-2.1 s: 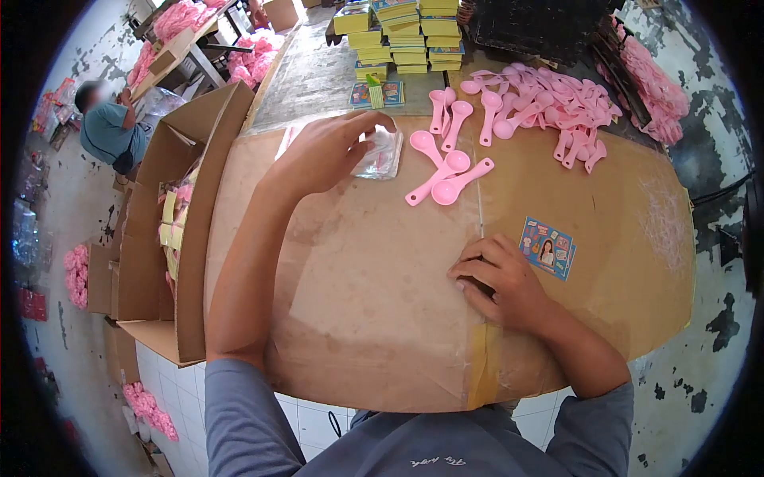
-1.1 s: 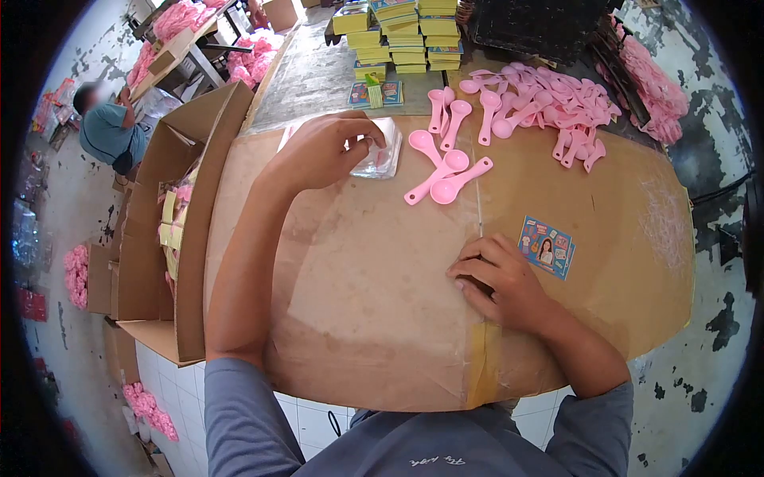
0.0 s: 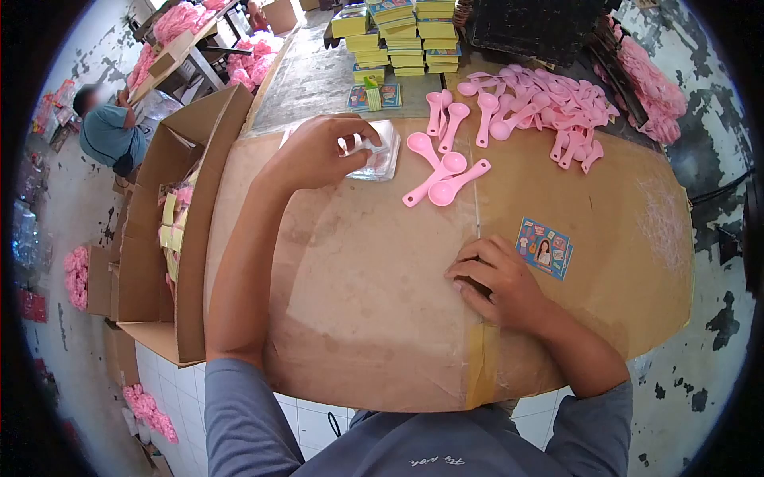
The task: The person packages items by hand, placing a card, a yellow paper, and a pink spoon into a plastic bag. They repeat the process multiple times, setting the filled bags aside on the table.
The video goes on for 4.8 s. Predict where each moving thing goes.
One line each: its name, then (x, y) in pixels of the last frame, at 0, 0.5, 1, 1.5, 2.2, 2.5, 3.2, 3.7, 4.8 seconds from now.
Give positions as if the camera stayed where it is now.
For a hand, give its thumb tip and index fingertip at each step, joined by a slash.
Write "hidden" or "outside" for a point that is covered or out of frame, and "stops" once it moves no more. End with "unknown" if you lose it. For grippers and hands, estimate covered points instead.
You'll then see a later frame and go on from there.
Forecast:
small bunch of clear plastic bags: hidden hidden hidden (310, 97) (424, 285) (408, 320) (424, 355) stops
blue picture card with yellow back: (543, 248) (543, 248) (543, 248) (543, 248) (543, 248) (543, 248) (542, 247) (504, 278) (474, 274)
left hand: (368, 161)/(372, 146) (365, 159)/(372, 143) (362, 151)/(370, 138) (297, 89)/(298, 60) (337, 225)/(347, 163) (316, 330)/(308, 280) (421, 281)/(406, 263) (423, 274)/(415, 264) (429, 291)/(422, 248)
right hand: (464, 288)/(458, 276) (464, 288)/(457, 276) (464, 288)/(457, 276) (466, 287)/(459, 276) (443, 326)/(430, 302) (468, 305)/(455, 282) (556, 254)/(561, 231) (526, 281)/(523, 267) (498, 266)/(483, 253)

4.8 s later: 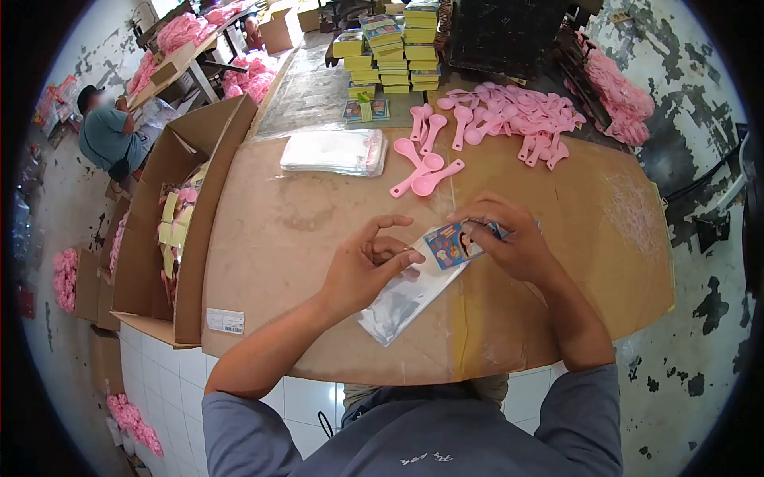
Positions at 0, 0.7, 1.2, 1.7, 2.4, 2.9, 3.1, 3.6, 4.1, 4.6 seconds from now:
clear plastic bag: (403, 287) (406, 279) (399, 270) (395, 271) (398, 277) (398, 285) (389, 306) (428, 239) (394, 287) (393, 289)
blue picture card with yellow back: (451, 243) (427, 246) (403, 267) (399, 260) (402, 278) (396, 299) (391, 312) (430, 239) (395, 290) (396, 293)
pink plastic spoon: (437, 178) (437, 178) (435, 179) (447, 212) (438, 236) (408, 270) (387, 308) (450, 225) hidden hidden
left hand: (413, 256)/(407, 222) (411, 252)/(403, 220) (403, 243)/(402, 220) (404, 242)/(403, 221) (407, 248)/(412, 239) (407, 255)/(423, 246) (409, 263)/(429, 248) (406, 266)/(413, 215) (409, 262)/(419, 238) (400, 261)/(392, 220)
right hand: (470, 232)/(457, 220) (453, 238)/(447, 219) (459, 177)/(452, 164) (480, 208)/(463, 198) (471, 227)/(449, 219) (455, 226)/(404, 181) (415, 285)/(387, 261) (460, 219)/(448, 202) (418, 237)/(410, 214) (403, 235)/(394, 217)

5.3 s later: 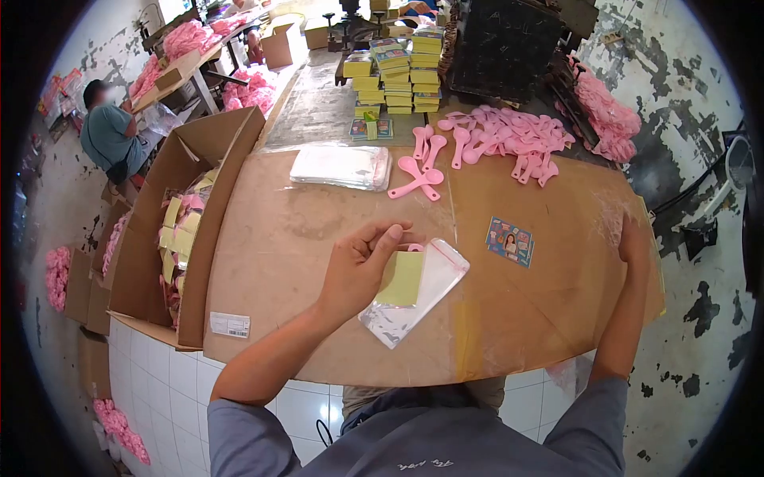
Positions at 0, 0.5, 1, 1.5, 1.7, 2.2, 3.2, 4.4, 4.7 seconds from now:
clear plastic bag: (400, 274) (412, 271) (421, 265) (425, 268) (426, 270) (425, 273) (422, 265) hidden hidden
blue picture card with yellow back: (400, 278) (412, 273) (421, 269) (425, 271) (426, 273) (425, 274) (422, 266) hidden hidden
left hand: (397, 232)/(410, 227) (396, 231)/(413, 230) (401, 232)/(412, 226) (402, 245)/(408, 234) (394, 249)/(408, 238) (403, 248)/(408, 242) (399, 239)/(401, 224) (409, 265)/(400, 255) (409, 264)/(403, 254)
right hand: (631, 231)/(629, 214) (442, 258)/(437, 239) (437, 242)/(431, 237) (442, 239)/(436, 236) (445, 241)/(437, 239) (447, 246)/(439, 243) (442, 265)/(428, 242) (522, 240)/(520, 229) (526, 232)/(525, 225)

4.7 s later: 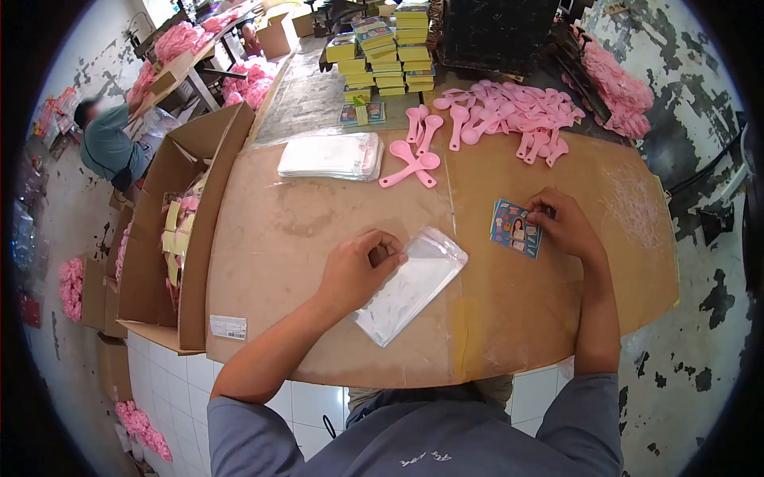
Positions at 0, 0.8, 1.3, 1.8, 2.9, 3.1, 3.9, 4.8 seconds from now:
clear plastic bag: (408, 284) (410, 285) (403, 283) (400, 289) (396, 273) (394, 273) (398, 289) (419, 260)
blue picture card with yellow back: (518, 228) (518, 221) (463, 288) (463, 236) (392, 272) (390, 270) (400, 288) hidden
pink plastic spoon: (409, 169) (409, 169) (409, 169) (409, 169) (404, 183) (422, 196) (428, 215) (428, 272)
left hand: (402, 260)/(395, 249) (402, 269)/(403, 257) (410, 256)/(409, 247) (414, 267)/(415, 243) (398, 249)/(401, 225) (399, 249)/(400, 226) (405, 253)/(413, 239) (402, 263)/(406, 222)
right hand: (533, 219)/(532, 211) (539, 209)/(537, 203) (476, 267)/(464, 258) (483, 227)/(476, 212) (415, 189)/(401, 175) (423, 199)/(411, 174) (438, 199)/(444, 159) (440, 255)/(431, 249)

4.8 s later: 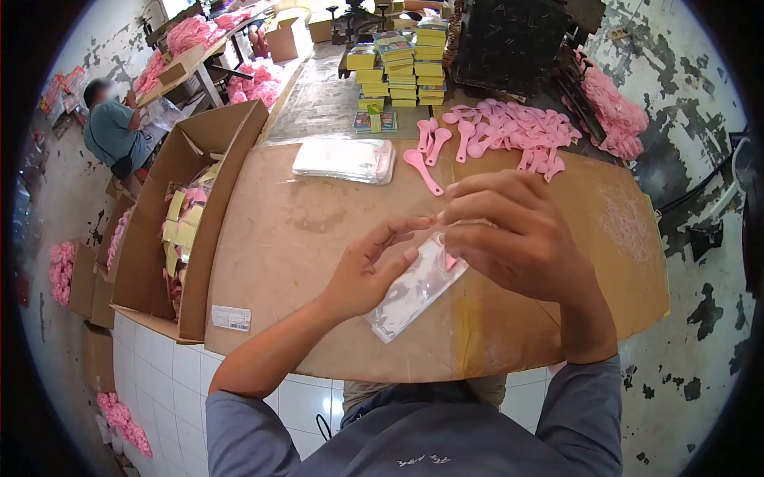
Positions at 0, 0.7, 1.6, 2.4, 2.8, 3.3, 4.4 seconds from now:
clear plastic bag: (444, 247) (427, 283) (428, 280) (429, 276) (427, 276) (429, 278) (436, 263)
blue picture card with yellow back: hidden (426, 297) (425, 300) (428, 293) (427, 294) (432, 296) (438, 276)
pink plastic spoon: (451, 258) hidden hidden (421, 265) (411, 268) (410, 271) (421, 244)
left hand: (420, 255)/(424, 219) (416, 257)/(423, 230) (419, 259)/(421, 225) (416, 254)/(418, 233) (401, 235)/(404, 233) (392, 236)/(402, 224) (416, 246)/(422, 232)
right hand: (461, 243)/(456, 236) (447, 229)/(448, 217) (598, 177)/(593, 176) (440, 263)/(433, 236) (440, 271)/(431, 248) (441, 274)/(432, 252) (457, 250)/(448, 236)

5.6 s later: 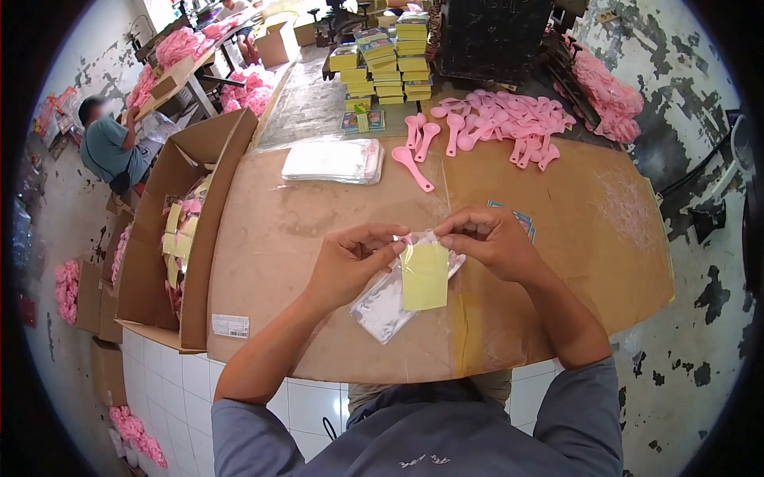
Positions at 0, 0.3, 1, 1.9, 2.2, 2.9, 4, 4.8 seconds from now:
clear plastic bag: (424, 271) (425, 269) (422, 248) hidden hidden hidden hidden hidden
blue picture card with yellow back: (424, 277) (426, 275) (423, 253) hidden hidden hidden hidden hidden
blue picture card with yellow back: (517, 221) (517, 221) (517, 221) (507, 225) (510, 228) (459, 281) (449, 247) (396, 242)
left hand: (399, 245)/(405, 231) (400, 244)/(405, 228) (398, 248)/(403, 233) (412, 265)/(400, 248) (406, 257)/(396, 245) (408, 259)/(402, 246) (412, 265)/(413, 232) (405, 250)/(403, 220)
right hand: (446, 241)/(437, 235) (445, 243)/(436, 223) (448, 240)/(435, 213) (521, 231)/(518, 213) (525, 221)/(521, 211) (464, 269)/(455, 262) (470, 233)/(461, 221) (441, 226)/(435, 215)

